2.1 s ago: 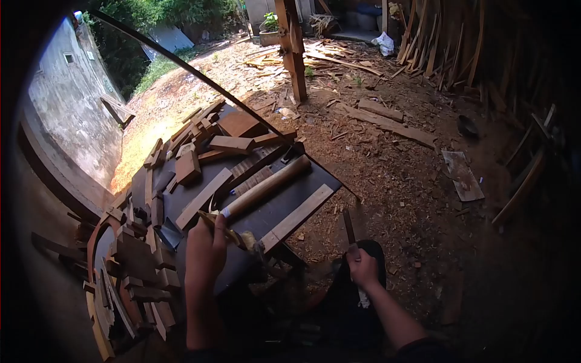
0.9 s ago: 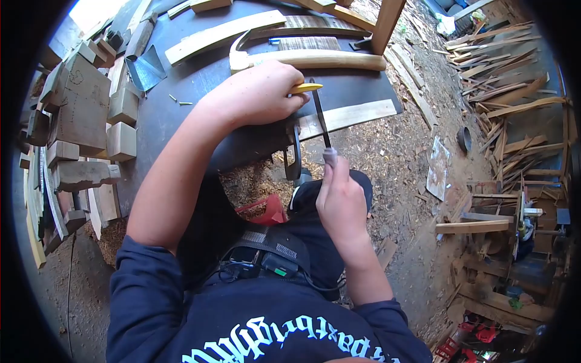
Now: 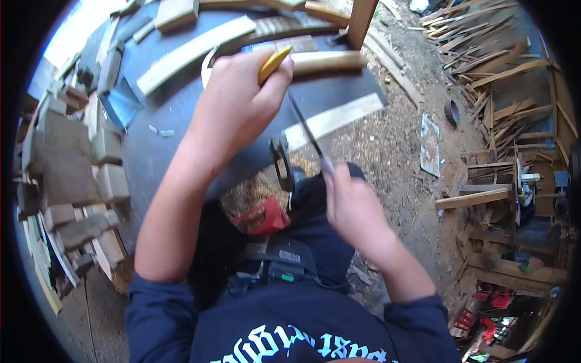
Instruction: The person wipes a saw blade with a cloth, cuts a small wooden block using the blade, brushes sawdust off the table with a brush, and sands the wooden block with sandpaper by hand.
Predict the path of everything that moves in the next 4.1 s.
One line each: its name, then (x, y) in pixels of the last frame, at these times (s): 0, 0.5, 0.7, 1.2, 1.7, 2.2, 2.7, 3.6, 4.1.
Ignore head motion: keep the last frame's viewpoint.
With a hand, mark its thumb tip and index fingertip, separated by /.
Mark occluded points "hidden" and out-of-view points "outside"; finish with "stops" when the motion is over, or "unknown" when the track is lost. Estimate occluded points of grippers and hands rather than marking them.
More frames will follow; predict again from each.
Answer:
yellow-handled paintbrush: (271, 66) (247, 75) (254, 79) (235, 66) (238, 72) (234, 71) (239, 71) (240, 77) (239, 78)
saw blade with cloth-wrapped handle: (322, 158) (327, 165) (321, 159) (324, 162) (316, 152) (325, 168) (327, 167) (329, 171) (324, 168)
left hand: (292, 57)/(269, 75) (281, 57)/(261, 99) (285, 67)/(262, 104) (265, 45)/(253, 88) (271, 48)/(264, 96) (266, 48)/(255, 93) (274, 52)/(253, 93) (268, 55)/(256, 100) (266, 59)/(258, 101)
right hand: (328, 181)/(336, 176) (341, 197)/(347, 188) (329, 190)/(336, 184) (333, 190)/(341, 183) (325, 177)/(332, 172) (335, 196)/(340, 189) (333, 196)/(341, 169) (334, 203)/(337, 179) (332, 197)/(331, 180)

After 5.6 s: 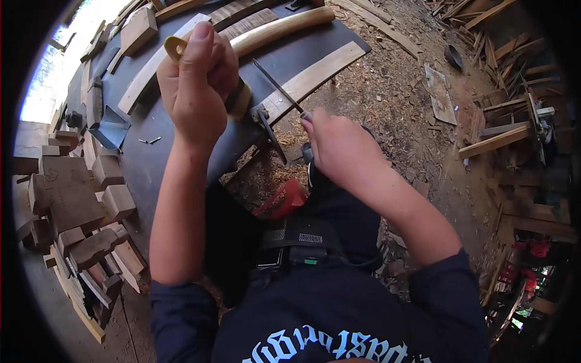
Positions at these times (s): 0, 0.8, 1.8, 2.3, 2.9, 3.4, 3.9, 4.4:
yellow-handled paintbrush: (222, 82) (207, 109) (212, 68) (323, 14) (316, 109) (227, 74) (257, 35) (346, 7)
saw blade with cloth-wrapped handle: (300, 110) (314, 122) (388, 164) (399, 151) (374, 153) stops
left hand: (198, 24)/(212, 68) (157, 23)/(174, 78) (217, 42)/(210, 66) outside/(311, 8) (320, 81)/(311, 95) (238, 54)/(230, 73) (275, 18)/(253, 31) outside/(337, 12)
right hand: (311, 126)/(321, 128) (316, 138)/(324, 141) (382, 177)/(382, 176) (397, 159)/(394, 159) (375, 161)/(374, 164) (373, 159)/(372, 163) stops

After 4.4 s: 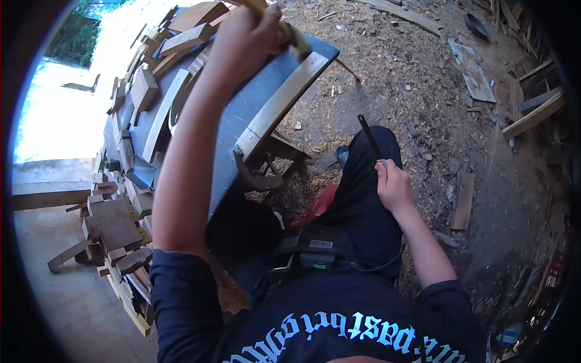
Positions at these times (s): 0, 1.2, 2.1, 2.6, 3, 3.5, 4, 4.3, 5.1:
yellow-handled paintbrush: (280, 25) (294, 164) (191, 195) (156, 232) (185, 133) (194, 150) (200, 158) stops
saw blade with cloth-wrapped handle: (379, 156) (375, 156) (379, 157) (367, 161) (295, 160) (300, 162) (278, 134) (267, 129) (304, 154)
left hand: (280, 5)/(278, 32) (313, 165)/(302, 157) (181, 190)/(196, 201) (150, 225)/(154, 240) (182, 130)/(188, 129) (178, 116)/(178, 136) (183, 125)/(184, 142) stops
right hand: (380, 164)/(382, 166) (376, 164)/(377, 166) (379, 164)/(379, 166) (366, 177)/(365, 167) (301, 176)/(310, 172) (299, 173)/(309, 170) (282, 150)/(294, 146) (271, 144)/(285, 141) (303, 169)/(317, 166)

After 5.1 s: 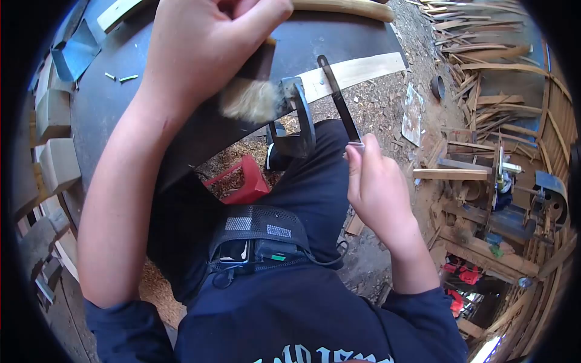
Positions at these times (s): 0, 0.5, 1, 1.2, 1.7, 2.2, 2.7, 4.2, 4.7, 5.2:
yellow-handled paintbrush: (258, 62) (249, 57) (253, 59) (255, 32) (360, 52) (362, 55) (366, 56) (364, 56) (366, 57) (366, 50)
saw blade with cloth-wrapped handle: (352, 134) (328, 81) (336, 120) (316, 123) (323, 108) (324, 110) (324, 123) (316, 113) (318, 121) (311, 108)
long pale wooden strip: (360, 70) (360, 70) (360, 70) (360, 70) (386, 69) (381, 68) (381, 68) (383, 69) (384, 69) (387, 65)
left hand: outside/(252, 23) outside/(268, 26) (292, 2)/(246, 25) (290, 29)/(262, 35) (380, 99)/(375, 57) (369, 86)/(359, 61) (365, 85)/(355, 58) (368, 90)/(358, 64) (365, 87)/(354, 59) (368, 84)/(354, 58)
right hand: (346, 149)/(358, 153) (330, 109)/(343, 109) (332, 139)/(342, 139) (340, 145)/(349, 143) (335, 150)/(337, 131) (337, 147)/(338, 132) (355, 164)/(355, 148) (341, 150)/(343, 136) (343, 155)/(346, 145) (333, 136)/(340, 129)

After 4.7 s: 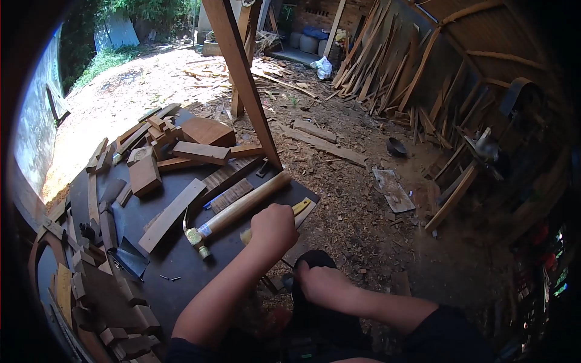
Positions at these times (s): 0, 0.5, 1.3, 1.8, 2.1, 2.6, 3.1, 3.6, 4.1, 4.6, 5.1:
yellow-handled paintbrush: (296, 210) (293, 206) hidden hidden hidden (162, 247) (172, 285) (177, 278) stops
saw blade with cloth-wrapped handle: (290, 266) (283, 261) (294, 258) (299, 260) (342, 270) (216, 185) (186, 196) stops
long pale wooden strip: (302, 216) (301, 213) (302, 215) (301, 211) (256, 197) (185, 230) stops
left hand: (294, 237)/(280, 226) (294, 235)/(280, 226) (287, 235)/(274, 225) (287, 223)/(280, 217) (248, 215)/(234, 215) (183, 257)/(164, 262) (205, 257)/(185, 243) (287, 284)/(284, 266) (281, 288)/(282, 279) stops
right hand: (304, 279)/(306, 272) (294, 272)/(298, 266) (297, 273)/(300, 268) (300, 272)/(306, 267) (342, 282)/(340, 271) (204, 183)/(203, 171) (270, 257)/(255, 249) (267, 289)/(262, 274) unknown

